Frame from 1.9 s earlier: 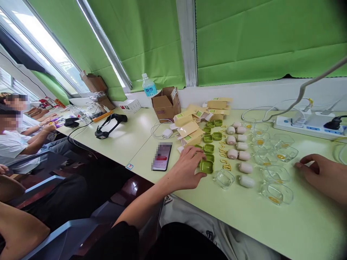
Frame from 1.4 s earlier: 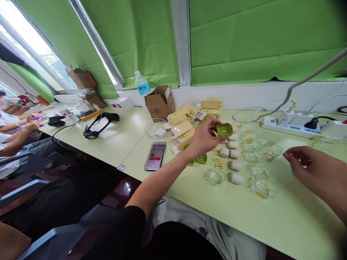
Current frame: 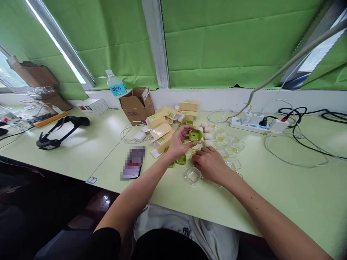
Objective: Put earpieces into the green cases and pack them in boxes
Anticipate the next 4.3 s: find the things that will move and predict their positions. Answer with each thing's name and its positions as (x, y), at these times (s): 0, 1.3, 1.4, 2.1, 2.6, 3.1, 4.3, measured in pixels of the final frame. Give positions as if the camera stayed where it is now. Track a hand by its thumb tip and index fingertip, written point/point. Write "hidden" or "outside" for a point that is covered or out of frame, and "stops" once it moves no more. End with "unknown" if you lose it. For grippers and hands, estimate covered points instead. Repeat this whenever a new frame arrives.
green case lid: (195, 135) (204, 147) (205, 146) (206, 149) (205, 141) (212, 139) (205, 142)
yellow loop strap: hidden (208, 148) (208, 148) hidden hidden (205, 138) (199, 140)
left hand: (201, 144)/(193, 130) (204, 149)/(210, 139) (204, 150)/(210, 138) (207, 155)/(213, 143) (206, 144)/(208, 134) (204, 139)/(203, 136) (205, 141)/(207, 136)
right hand: (196, 163)/(196, 165) (211, 146)/(208, 147) (212, 145)/(208, 147) (211, 147)/(207, 151) (216, 146)/(217, 137) (210, 146)/(214, 133) (208, 147)/(210, 135)

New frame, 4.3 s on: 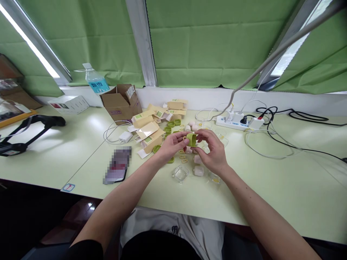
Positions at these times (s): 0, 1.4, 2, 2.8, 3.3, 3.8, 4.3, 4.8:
green case lid: (191, 140) (191, 139) (194, 141) (194, 141) (195, 140) (193, 139) (185, 135) (182, 134)
yellow loop strap: (185, 138) (185, 138) (187, 139) (188, 140) (188, 140) (187, 137) (180, 134) (179, 133)
white earpiece: (198, 171) (203, 137) (200, 142) (200, 142) (200, 141) (198, 138) (191, 134) (188, 132)
left hand: (191, 139)/(193, 134) (189, 143)/(190, 132) (194, 140)/(193, 135) (196, 142)/(197, 135) (197, 143)/(196, 134) (194, 139)/(194, 131) (187, 134)/(187, 127) (182, 132)/(184, 127)
right hand: (194, 145)/(195, 133) (200, 140)/(202, 133) (196, 141)/(199, 142) (197, 137)/(197, 139) (197, 136)/(196, 136) (195, 136)/(195, 137) (203, 132)/(202, 129) (199, 175)/(201, 158)

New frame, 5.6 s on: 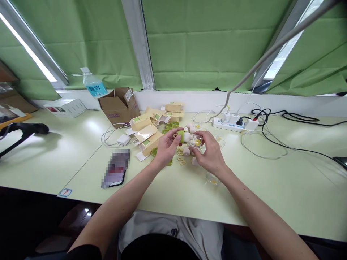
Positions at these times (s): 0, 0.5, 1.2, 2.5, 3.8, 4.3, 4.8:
green case lid: (181, 136) (181, 139) (190, 144) (180, 175) stops
yellow loop strap: (176, 135) hidden hidden (180, 173) stops
clear plastic case body: (196, 142) (192, 143) (195, 147) (180, 181) stops
left hand: (183, 134)/(184, 130) (187, 140)/(189, 134) (194, 147)/(192, 137) (170, 161)/(170, 143) (192, 146)/(185, 128) (185, 151)/(184, 134) (183, 145)/(182, 132)
right hand: (191, 146)/(193, 134) (191, 148)/(191, 136) (190, 149)/(191, 139) (200, 149)/(196, 139) (191, 136)/(192, 129) (195, 138)/(200, 125) (190, 145)/(187, 135)

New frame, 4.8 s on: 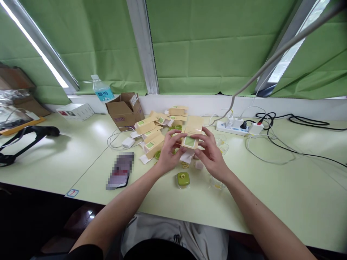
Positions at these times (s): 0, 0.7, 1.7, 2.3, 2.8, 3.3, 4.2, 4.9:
green case lid: (183, 178) (183, 178) (183, 178) (183, 178) (183, 178) (183, 178) (185, 179) (201, 141)
yellow loop strap: (183, 176) (183, 176) (183, 176) (183, 176) (183, 176) (183, 176) (186, 177) (208, 141)
clear plastic case body: (183, 184) (183, 184) (183, 184) (183, 184) (183, 184) (183, 184) (184, 186) (192, 142)
tan packaging box with green label: (192, 134) (195, 138) (190, 134) (191, 135) (192, 135) (189, 134) (180, 138) (184, 148)
left hand: (186, 148)/(186, 136) (185, 152)/(190, 135) (187, 146)/(182, 136) (187, 145)/(182, 138) (186, 147)/(183, 140) (180, 140)/(181, 132) (183, 146)/(177, 135) (182, 155)/(190, 141)
right hand: (193, 149)/(190, 138) (195, 145)/(196, 133) (192, 149)/(189, 136) (189, 153)/(190, 138) (192, 149)/(189, 140) (191, 151)/(187, 143) (191, 188)/(183, 181) (200, 151)/(195, 134)

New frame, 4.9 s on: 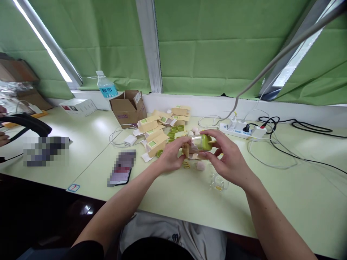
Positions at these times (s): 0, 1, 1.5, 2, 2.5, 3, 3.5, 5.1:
green case lid: (205, 142) (198, 151) (189, 140) hidden hidden hidden hidden hidden
yellow loop strap: (212, 142) (200, 152) hidden hidden hidden hidden hidden hidden
clear plastic case body: (196, 143) (192, 151) hidden hidden hidden hidden hidden hidden
tan packaging box with green label: (187, 148) (190, 150) (188, 143) (192, 147) (188, 147) (189, 148) (191, 144) (162, 105)
left hand: (184, 155)/(194, 142) (187, 157)/(195, 144) (192, 152)/(182, 139) (194, 150)/(193, 139) (193, 152)/(190, 139) (196, 154)/(194, 138) (195, 151)/(190, 137) (167, 110)/(156, 102)
right hand: (203, 151)/(199, 134) (204, 158)/(197, 146) (188, 158)/(206, 132) (193, 153)/(197, 141) (195, 153)/(189, 140) (197, 153)/(189, 141) (193, 155)/(187, 137) (205, 167)/(200, 148)

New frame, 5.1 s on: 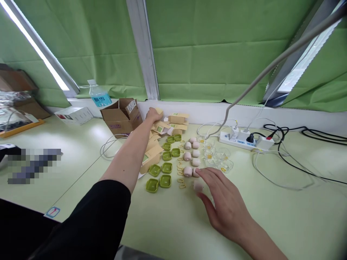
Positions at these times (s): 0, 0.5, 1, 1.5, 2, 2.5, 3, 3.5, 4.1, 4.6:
tan packaging box with green label: (158, 113) (156, 116) (154, 119) stops
green case lid: (165, 181) (165, 181) (165, 181) (165, 181) (166, 181) (172, 172) (183, 175) (183, 178) (185, 183) (185, 181)
yellow loop strap: (182, 187) (182, 187) (182, 187) (182, 187) (183, 182) (183, 177) (188, 173) (189, 178) hidden hidden
left hand: (164, 118)/(153, 110) (160, 120)/(150, 113) (156, 112)/(149, 104) (170, 155)/(172, 150) (167, 185)/(168, 174) (174, 178)/(177, 166) (187, 184)/(192, 167) (184, 187)/(189, 167) (185, 187)/(195, 169) (184, 187)/(192, 170)
right hand: (202, 192)/(194, 171) (200, 194)/(191, 175) (204, 186)/(197, 171) (208, 171)/(203, 170) (188, 183)/(186, 186) (190, 175)/(186, 177) (196, 176)/(189, 174) (193, 178)/(189, 177) (193, 179)/(188, 182) (191, 177)/(188, 182)

